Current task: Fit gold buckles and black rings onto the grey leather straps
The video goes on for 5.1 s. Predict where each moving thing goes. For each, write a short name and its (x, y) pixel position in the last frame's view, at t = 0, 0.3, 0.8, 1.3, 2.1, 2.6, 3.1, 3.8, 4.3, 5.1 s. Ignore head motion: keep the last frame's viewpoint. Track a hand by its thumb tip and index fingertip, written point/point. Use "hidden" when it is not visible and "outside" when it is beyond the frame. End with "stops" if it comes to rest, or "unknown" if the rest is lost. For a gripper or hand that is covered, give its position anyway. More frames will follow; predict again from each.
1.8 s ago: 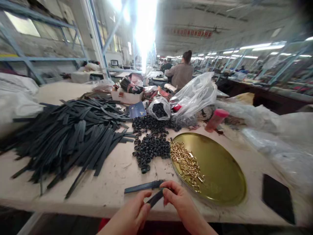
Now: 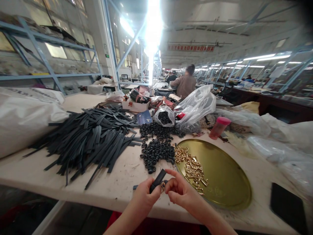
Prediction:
grey leather strap: (157, 181) (160, 183) (158, 193) (160, 190) (159, 205) (153, 175) (156, 175) (160, 194) (157, 203) (162, 195)
gold buckle: (164, 185) (167, 187) (160, 190) (158, 190) (157, 203) hidden hidden (161, 196) (162, 200) hidden
black ring: hidden hidden hidden hidden hidden hidden (162, 174) (164, 190) (166, 191) (169, 194)
left hand: (161, 187)/(159, 192) (159, 188)/(160, 196) (163, 195)/(164, 196) (161, 189)/(159, 197) (162, 208)/(155, 214) (155, 174)/(154, 180) (158, 176)/(159, 183) (163, 197)/(166, 192) (162, 201)/(157, 199) (164, 197)/(162, 198)
right hand: (166, 194)/(165, 173) (167, 187)/(165, 184) (162, 187)/(159, 187) (162, 182)/(159, 189) (160, 205)/(163, 211) (169, 157)/(167, 160) (161, 168)/(158, 175) (165, 185)/(162, 187) (165, 196)/(159, 199) (162, 192)/(163, 193)

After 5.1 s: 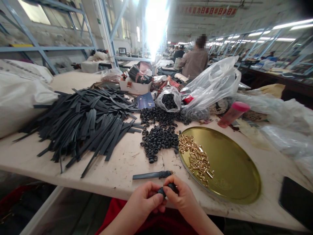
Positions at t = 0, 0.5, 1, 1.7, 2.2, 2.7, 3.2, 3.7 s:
grey leather strap: (164, 191) (168, 197) (160, 184) (146, 169) (149, 167) stops
grey leather strap: hidden hidden hidden hidden (119, 141) (159, 217) (154, 193) (158, 168)
black ring: (171, 187) (172, 198) hidden hidden (163, 165) stops
left hand: (167, 196)/(164, 194) (164, 205)/(166, 196) (162, 191)/(169, 179) (144, 155)/(142, 157) (121, 138)/(122, 137) (158, 196)/(163, 196) (159, 185)/(164, 182) (161, 167)/(162, 177)
right hand: (164, 187)/(165, 187) (166, 199)/(164, 199) (166, 181)/(162, 183) (161, 164)/(160, 168) (167, 164)/(167, 160) (172, 193)/(174, 197) (177, 151)/(176, 152) (168, 161)/(166, 159)

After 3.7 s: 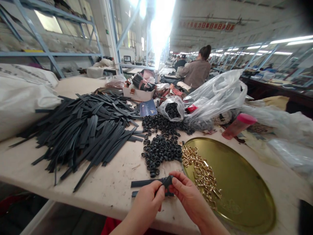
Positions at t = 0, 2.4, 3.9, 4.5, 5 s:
grey leather strap: (161, 186) (156, 177) (159, 203) (163, 225) (166, 228)
gold buckle: hidden hidden (173, 199) (162, 221) (161, 229)
left hand: (165, 186)/(166, 197) (160, 179)/(161, 184) (162, 213)/(163, 220) (167, 233)/(171, 230) (166, 233)/outside
right hand: (172, 180)/(171, 176) (179, 148)/(177, 149) (174, 201)/(169, 191) (165, 223)/(159, 212) (171, 227)/(168, 233)

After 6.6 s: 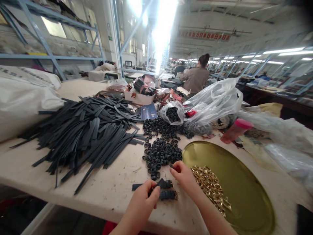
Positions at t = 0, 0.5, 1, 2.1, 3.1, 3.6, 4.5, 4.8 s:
grey leather strap: (156, 187) (164, 210) outside (165, 211) outside (163, 194) (161, 194) (160, 194)
grey leather strap: hidden hidden hidden hidden hidden hidden (165, 195) (160, 214)
gold buckle: hidden hidden hidden (176, 204) outside hidden hidden hidden
black ring: (172, 167) (169, 203) (172, 224) hidden hidden hidden hidden hidden
left hand: (159, 187)/(159, 194) (166, 205)/(166, 214) (169, 230)/(172, 221) (170, 214)/(166, 213) outside (158, 190)/(157, 193) (149, 206)/(160, 191) (165, 207)/(168, 203)
right hand: (171, 170)/(173, 172) (174, 201)/(174, 202) (176, 223)/(172, 216) (170, 203)/(174, 211) (178, 234)/outside (170, 194)/(169, 189) (178, 188)/(173, 184) (175, 165)/(173, 165)

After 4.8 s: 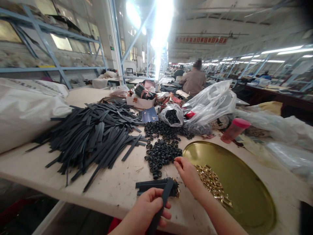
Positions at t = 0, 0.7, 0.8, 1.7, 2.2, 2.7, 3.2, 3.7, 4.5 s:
grey leather strap: (160, 206) (161, 181) (163, 178) (172, 215) (169, 210) (170, 209) (175, 207) (190, 215) (171, 204)
gold buckle: hidden hidden hidden hidden hidden hidden hidden (198, 185) (183, 196)
black ring: hidden (171, 163) (170, 171) hidden hidden hidden hidden hidden hidden
left hand: (165, 200)/(168, 197) (162, 183)/(163, 186) (162, 181)/(162, 187) (166, 220)/(166, 234) (169, 212)/(168, 225) (171, 214)/(176, 217) (174, 210)/(176, 218) (188, 218)/(188, 231) (169, 206)/(168, 217)
right hand: (175, 163)/(173, 163) (170, 164)/(173, 167) (170, 168)/(172, 174) (180, 207)/(179, 207) (177, 200)/(176, 203) (177, 201)/(175, 201) (209, 182)/(208, 182) (201, 186)/(195, 184) (185, 195)/(180, 184)

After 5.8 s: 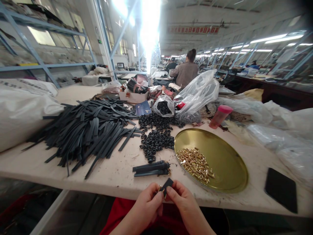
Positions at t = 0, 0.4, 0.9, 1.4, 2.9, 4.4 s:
grey leather strap: (165, 187) (165, 183) (164, 178) (166, 193) (156, 167) (154, 188)
gold buckle: (161, 189) (161, 184) (160, 180) (161, 195) hidden (163, 184)
left hand: (166, 190)/(163, 197) (166, 186)/(163, 192) (163, 180)/(162, 187) (168, 198)/(160, 205) (159, 167)/(158, 174) (158, 187)/(157, 187)
right hand: (166, 188)/(165, 192) (167, 180)/(165, 185) (166, 176)/(165, 179) (164, 195)/(169, 196) (164, 160)/(160, 166) (162, 186)/(160, 189)

